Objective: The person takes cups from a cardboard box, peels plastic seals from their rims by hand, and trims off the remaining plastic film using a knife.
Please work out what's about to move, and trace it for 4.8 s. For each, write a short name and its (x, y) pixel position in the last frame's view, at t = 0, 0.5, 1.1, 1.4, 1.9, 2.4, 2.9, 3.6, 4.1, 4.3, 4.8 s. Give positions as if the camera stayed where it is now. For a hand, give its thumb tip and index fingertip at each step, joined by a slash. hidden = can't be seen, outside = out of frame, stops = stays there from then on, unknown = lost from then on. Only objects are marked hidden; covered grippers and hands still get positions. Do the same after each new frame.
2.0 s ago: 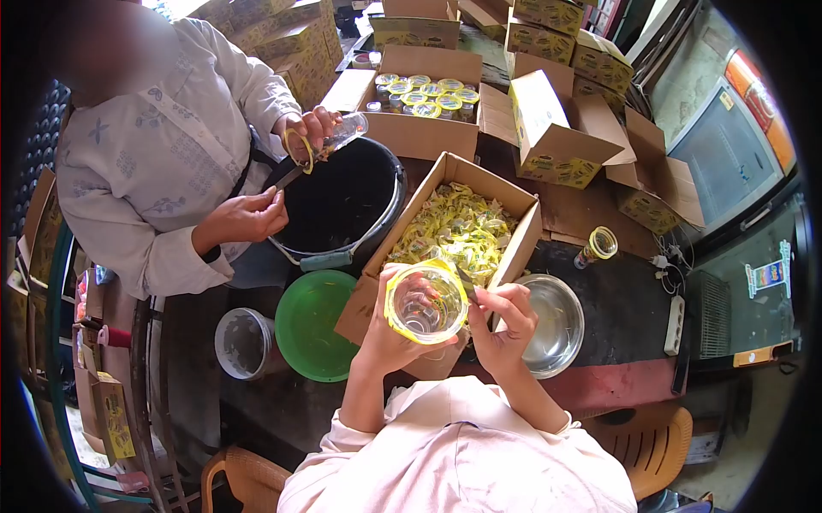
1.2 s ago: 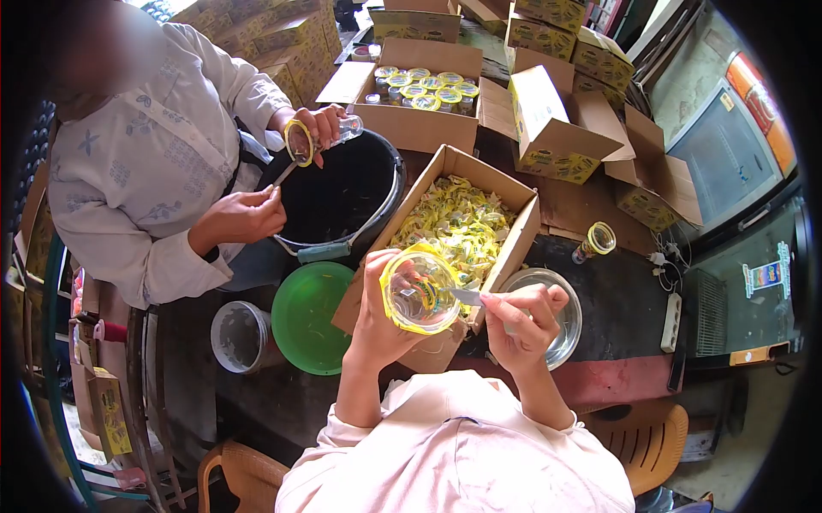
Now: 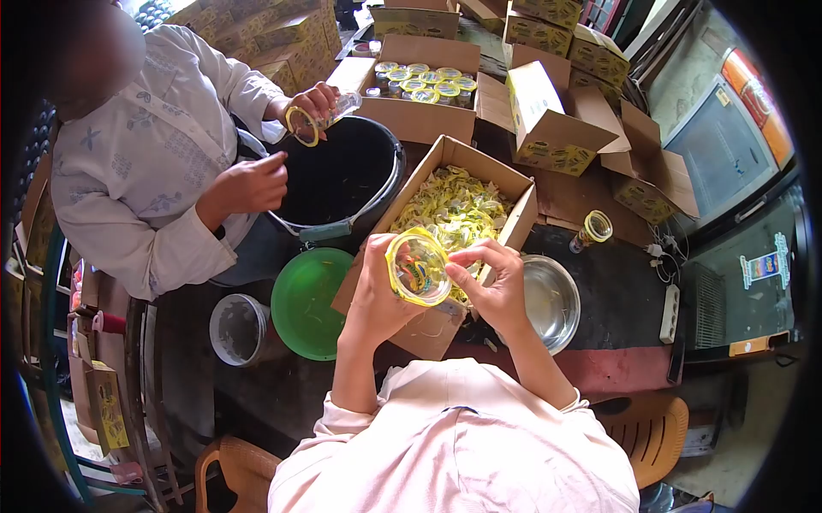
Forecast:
clear plastic cup with yellow rim: (420, 268) (424, 276) (418, 279) (394, 262) (393, 267) (394, 276) (399, 281) (389, 272) (379, 262) (378, 264) (371, 261)
small knife: (451, 312) (451, 312) (451, 312) (451, 312) (445, 306) (447, 316) (455, 318) (441, 303) (440, 295) (437, 294) (432, 292)
left hand: (439, 292)/(404, 242) (443, 301)/(417, 251) (440, 307)/(417, 253) (420, 283)/(393, 244) (419, 287)/(390, 249) (421, 298)/(390, 258) (419, 302)/(397, 263) (416, 300)/(388, 244) (412, 298)/(381, 230) (412, 298)/(379, 230) (406, 291)/(373, 231)
right hand: (447, 271)/(455, 259) (456, 256)/(462, 255) (489, 221)/(483, 222) (462, 295)/(461, 288) (470, 320)/(441, 300) (475, 318)/(447, 303) (476, 322)/(455, 307) (454, 309)/(450, 299) (447, 308)/(450, 299) (445, 303)/(449, 298) (443, 304)/(441, 297)

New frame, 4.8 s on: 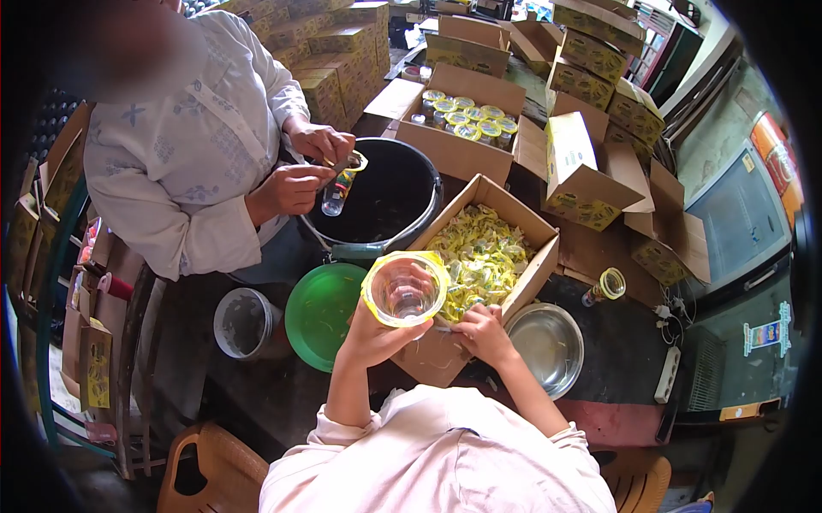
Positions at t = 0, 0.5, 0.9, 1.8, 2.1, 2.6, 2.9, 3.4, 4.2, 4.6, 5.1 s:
clear plastic cup with yellow rim: (405, 291) (402, 290) (433, 298) (457, 292) (456, 296) (454, 300) (456, 305) (446, 304) (453, 304) stops
small knife: (453, 328) (477, 324) (508, 292) (507, 275) (507, 268) (510, 275) (516, 272) (521, 278) (526, 282) stops
left hand: (432, 324)/(411, 264) (428, 319)/(408, 261) (456, 326)/(436, 273) (476, 319)/(453, 267) (476, 324)/(453, 268) (473, 330)/(456, 274) (475, 336)/(463, 281) (465, 332)/(449, 278) (474, 339)/(458, 277) (474, 336)/(457, 272) (473, 337)/(463, 275)
right hand: (456, 339)/(455, 332) (476, 328)/(476, 323) (507, 302)/(512, 289) (491, 297)/(500, 294) (493, 293)/(501, 291) (492, 299)/(498, 294) (492, 298)/(499, 291) (488, 301)/(495, 294) (494, 305)/(502, 302) stops

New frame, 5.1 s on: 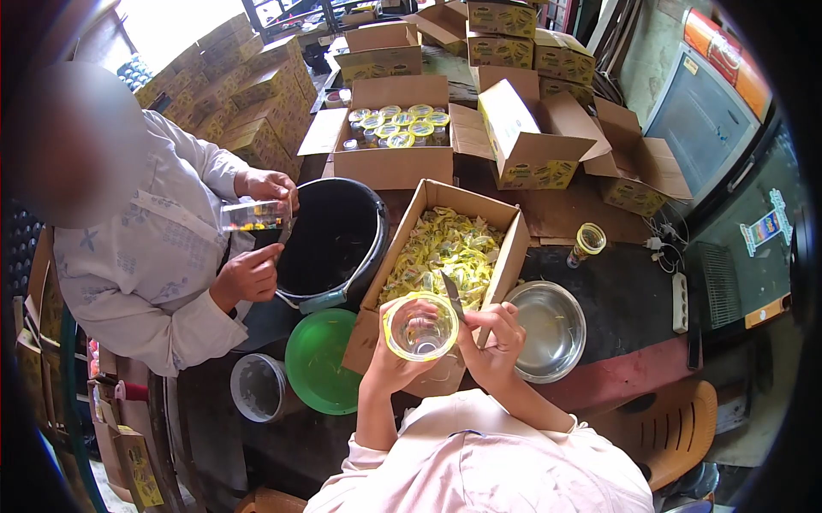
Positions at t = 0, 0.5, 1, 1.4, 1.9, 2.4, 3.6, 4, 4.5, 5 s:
clear plastic cup with yellow rim: (421, 328) (430, 342) (442, 374) (446, 379) (446, 371) (442, 353) (431, 321) (431, 319) (424, 320) (424, 324)
small knife: (459, 308) (462, 314) (475, 355) (477, 363) (478, 356) (474, 339) (460, 297) (463, 296) (458, 303) (456, 306)
left hand: (448, 354)/(416, 301) (448, 368)/(427, 312) (457, 396)/(440, 342) (473, 393)/(453, 358) (468, 390)/(444, 356) (463, 374)/(436, 338) (453, 343)/(424, 296) (453, 342)/(428, 293) (452, 346)/(426, 294) (451, 345)/(430, 301)
right hand: (457, 321)/(462, 317) (462, 330)/(469, 328) (474, 362)/(481, 363) (475, 373)/(481, 373) (477, 368)/(483, 368) (475, 349)/(480, 348) (463, 312)/(467, 308) (462, 311)/(466, 308) (460, 315)/(464, 313) (459, 315)/(461, 314)

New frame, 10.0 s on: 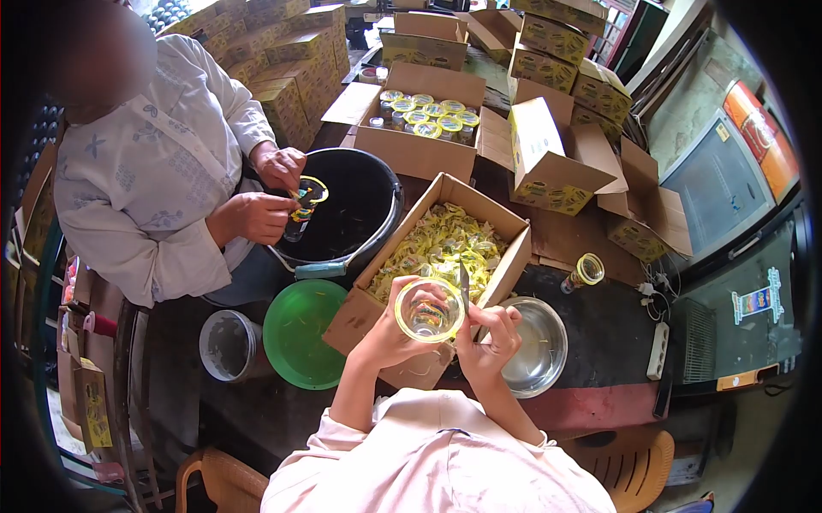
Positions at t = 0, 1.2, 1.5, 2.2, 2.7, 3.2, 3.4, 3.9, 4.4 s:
left hand: (442, 341)/(430, 281) (444, 338)/(442, 303) (444, 338)/(442, 303) (442, 341)/(438, 286) (449, 338)/(430, 273) (448, 347)/(442, 290) (448, 342)/(440, 285) (447, 343)/(437, 283) (447, 351)/(440, 290)

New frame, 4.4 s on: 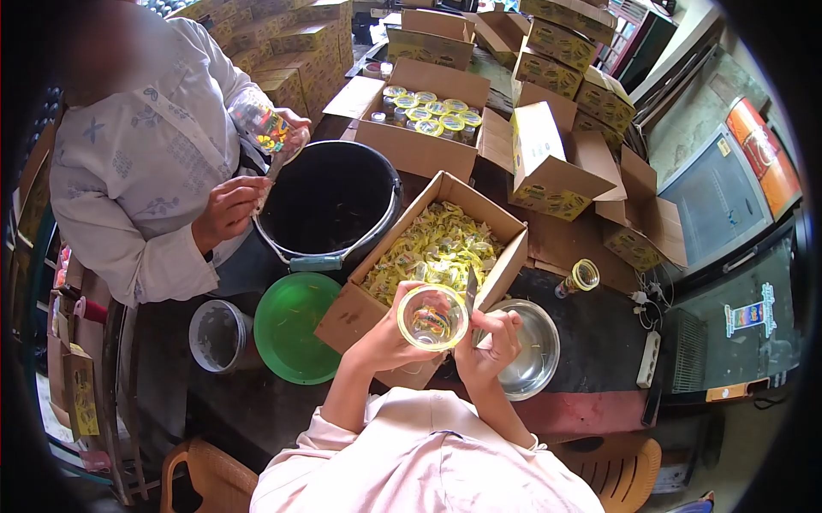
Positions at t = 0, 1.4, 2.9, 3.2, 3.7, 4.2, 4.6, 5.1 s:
clear plastic cup with yellow rim: (432, 318) (426, 312) (430, 308) (420, 298) (422, 301) (423, 304) (427, 309) (414, 299)
left hand: (443, 353)/(438, 292) (440, 348)/(437, 287) (445, 337)/(438, 282) (437, 330)/(430, 275) (439, 333)/(433, 280) (438, 340)/(432, 281) (441, 344)/(438, 284) (434, 328)/(421, 270)

